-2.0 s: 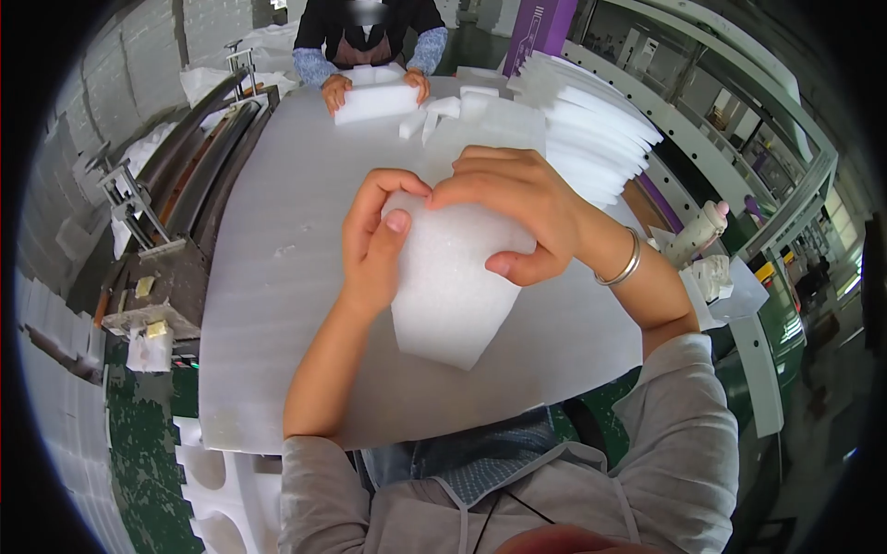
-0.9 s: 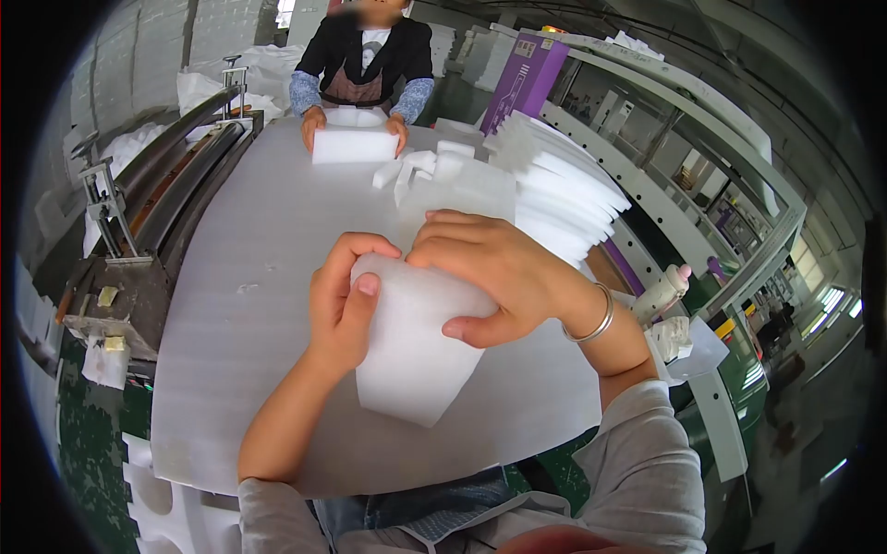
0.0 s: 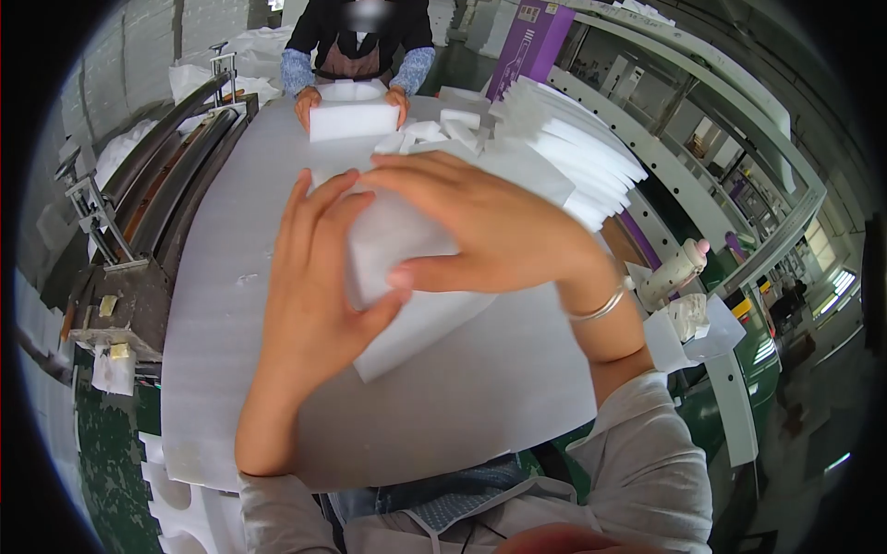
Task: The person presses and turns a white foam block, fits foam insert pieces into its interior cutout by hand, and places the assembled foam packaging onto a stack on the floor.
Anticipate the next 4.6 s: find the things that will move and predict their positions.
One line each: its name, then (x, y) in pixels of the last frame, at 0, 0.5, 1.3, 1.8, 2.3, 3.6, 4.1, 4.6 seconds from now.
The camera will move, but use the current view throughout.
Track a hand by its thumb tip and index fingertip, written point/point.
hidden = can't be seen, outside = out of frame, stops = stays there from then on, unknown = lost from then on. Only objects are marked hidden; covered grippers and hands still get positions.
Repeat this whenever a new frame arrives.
large white foam block with round cutout: (402, 274) (433, 233) (440, 250) (436, 261) (393, 183) (417, 246) (444, 240) (396, 234)
left hand: (375, 289)/(366, 195) (341, 296)/(351, 198) (420, 310)/(407, 233) (419, 314)/(392, 272) (378, 259)/(313, 176) (439, 334)/(432, 270) (435, 317)/(435, 268) (376, 255)/(354, 211)
right hand: (411, 273)/(376, 180) (523, 255)/(511, 162) (488, 292)/(494, 222) (483, 310)/(484, 249) (537, 213)/(569, 166) (516, 246)/(524, 184) (463, 276)/(538, 218) (468, 256)/(472, 208)

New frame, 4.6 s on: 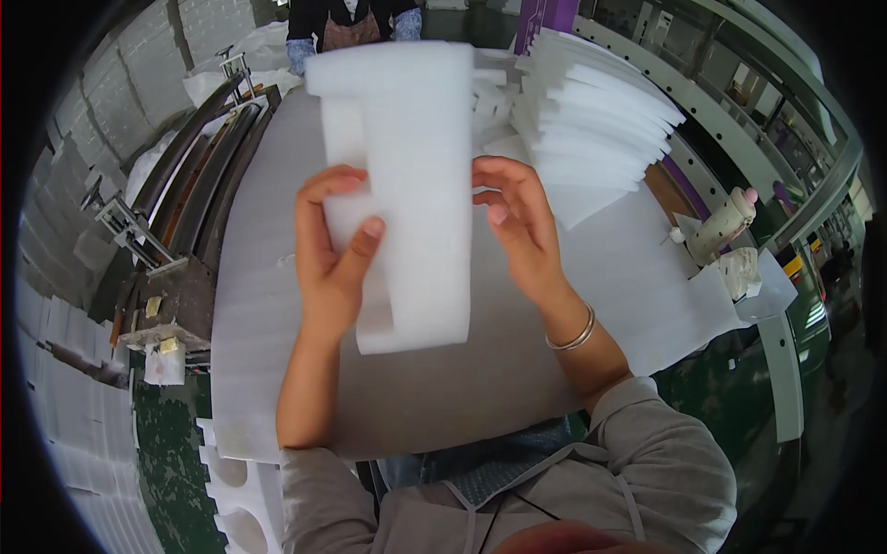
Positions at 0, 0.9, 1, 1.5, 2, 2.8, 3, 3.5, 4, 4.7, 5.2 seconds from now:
large white foam block with round cutout: (402, 197) (405, 204) (404, 201) (401, 198) (463, 204) (414, 173) (453, 185) (436, 201) (444, 203) (468, 205) (454, 215)
left hand: (383, 220)/(356, 181) (380, 224)/(354, 178) (379, 223)/(353, 180) (383, 225)/(357, 189) (436, 281)/(431, 234) (374, 253)/(367, 181) (415, 269)/(401, 189) (425, 261)/(392, 210) (433, 259)/(389, 213) (427, 255)/(377, 187) (446, 273)/(381, 214)
right hand: (482, 212)/(482, 161) (438, 240)/(466, 242) (438, 241)/(466, 243) (465, 228)/(470, 221) (558, 187)/(563, 129) (522, 212)/(511, 182) (530, 194)/(528, 157) (524, 212)/(519, 173) (524, 216)/(518, 168) (544, 200)/(551, 164) (545, 229)/(542, 176)

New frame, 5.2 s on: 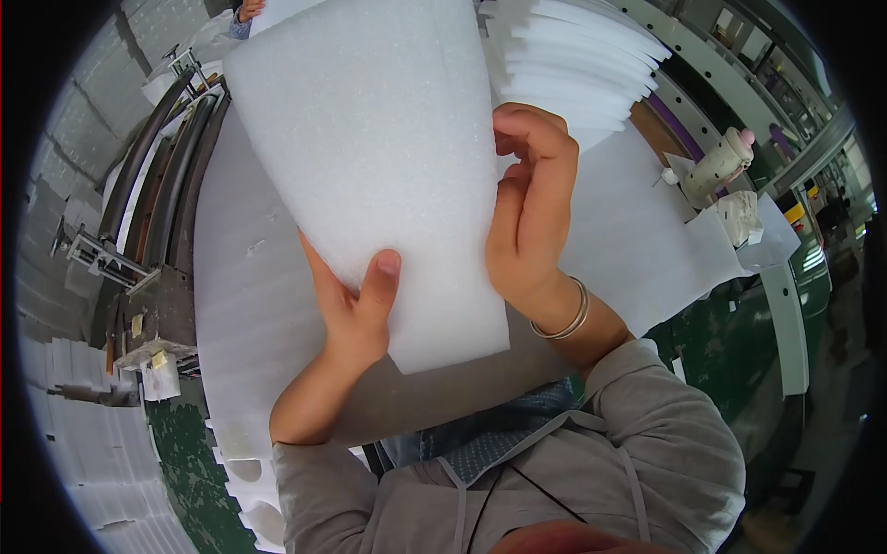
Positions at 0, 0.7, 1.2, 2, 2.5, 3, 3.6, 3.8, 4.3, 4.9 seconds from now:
large white foam block with round cutout: (395, 180) (419, 197) (451, 219) (470, 263) (446, 252) (389, 167) (382, 144) (385, 149) (379, 147) (360, 148)
left hand: (395, 250)/(321, 191) (402, 312)/(254, 205) (459, 421)/(500, 435) (473, 422)/(417, 452) (523, 307)/(470, 446) (310, 106)/(268, 86) (320, 136)/(286, 103) (320, 141)/(290, 105) (308, 144)/(280, 113) (294, 144)/(268, 123)
right hand: (510, 182)/(496, 118) (554, 189)/(565, 102) (524, 398)/(501, 396) (513, 484)/(473, 465) (493, 434)/(456, 434) (467, 97)/(458, 49) (452, 133)/(465, 57) (457, 138)/(468, 62) (466, 133)/(469, 64) (536, 142)/(565, 171)

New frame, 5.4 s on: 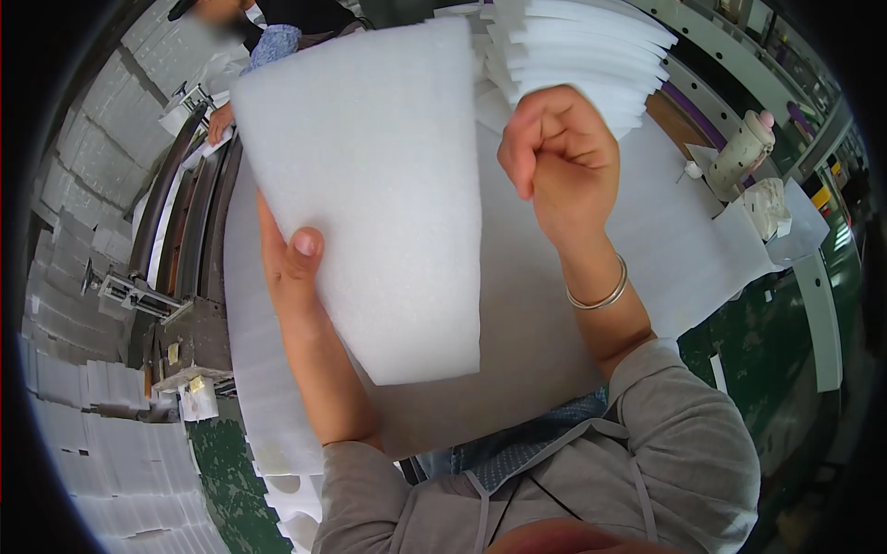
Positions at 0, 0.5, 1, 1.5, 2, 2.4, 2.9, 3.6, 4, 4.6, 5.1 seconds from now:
large white foam block with round cutout: (381, 201) (428, 209) (365, 207) (335, 225) (333, 231) (336, 221) (314, 193) (318, 190) (319, 190) (380, 203) (411, 163)
left hand: (315, 222)/(283, 161) (367, 258)/(316, 164) (282, 194)/(273, 166) (226, 190)/(243, 176) (230, 186)/(248, 175) (231, 186)/(246, 172) (230, 187)/(243, 172) (232, 189)/(241, 169) (231, 189)/(241, 169) (377, 214)/(318, 152) (482, 257)/(483, 182)
right hand: (528, 151)/(523, 122) (529, 144)/(538, 60) (454, 189)/(461, 85) (424, 277)/(395, 157) (424, 258)/(396, 161) (425, 259)/(396, 161) (437, 260)/(402, 163) (439, 260)/(405, 160) (445, 258)/(402, 157) (525, 204)/(491, 144) (551, 143)/(543, 118)

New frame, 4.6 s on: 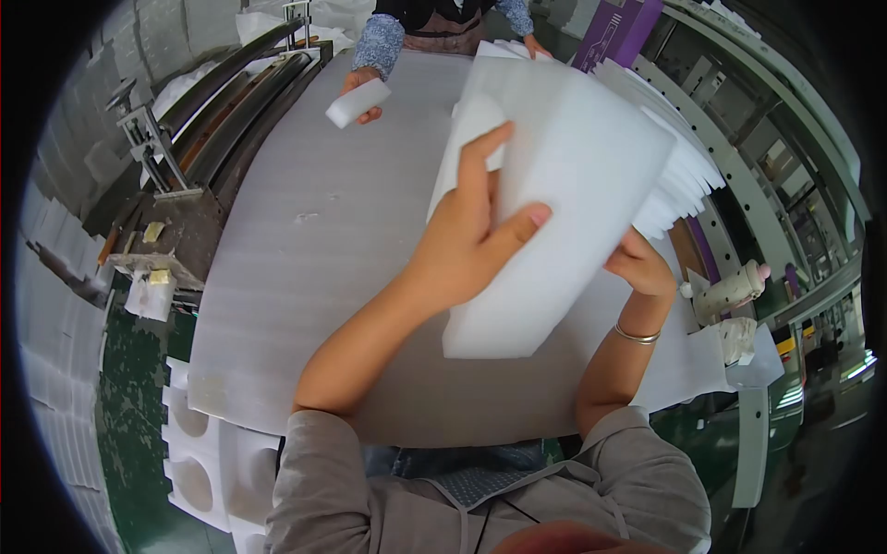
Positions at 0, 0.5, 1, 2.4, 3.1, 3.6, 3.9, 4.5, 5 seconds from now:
large white foam block with round cutout: (541, 201) (545, 183) (458, 236) (461, 245) (467, 249) (471, 248) (467, 245) (467, 284) (441, 291)
small white foam insert: hidden hidden hidden (473, 196) (435, 224) (434, 227) (450, 213) (450, 213) (434, 323)
left hand: (544, 208)/(501, 131) (556, 282)/(593, 227) (411, 279)/(464, 263) (380, 187)/(378, 175) (378, 206)/(378, 197) (377, 206)/(380, 194) (361, 191)/(365, 182) (417, 456)/(455, 413) (408, 328)/(387, 308)
right hand: (591, 258)/(585, 202) (610, 223)/(611, 201) (606, 166)/(602, 150) (509, 189)/(477, 171) (471, 217)/(448, 208) (458, 224)/(437, 209) (549, 174)/(542, 146) (541, 147)/(530, 126) (476, 329)/(482, 313)

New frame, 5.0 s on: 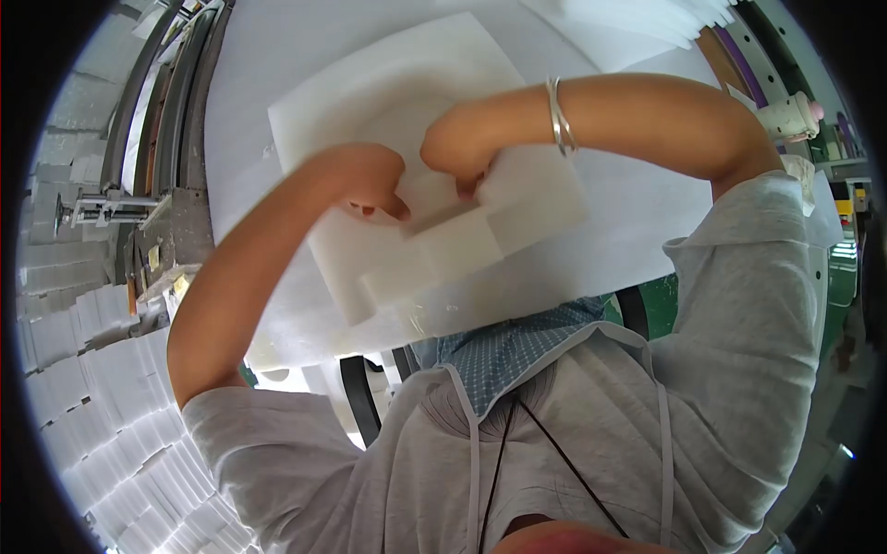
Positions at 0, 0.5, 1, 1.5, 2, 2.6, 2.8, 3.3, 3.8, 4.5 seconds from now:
small white foam insert: (431, 198) (430, 212) (420, 204) (439, 225) (441, 217) (453, 239) stops
left hand: (398, 218)/(369, 206) (417, 230)/(396, 215) (412, 231)/(376, 221) (452, 251)/(437, 239) (449, 246)/(421, 246) (573, 193)/(604, 169) unknown
right hand: (475, 194)/(478, 172) (463, 207)/(451, 201) (455, 203)/(470, 185) (453, 227)/(462, 225) (458, 215)/(472, 214) unknown

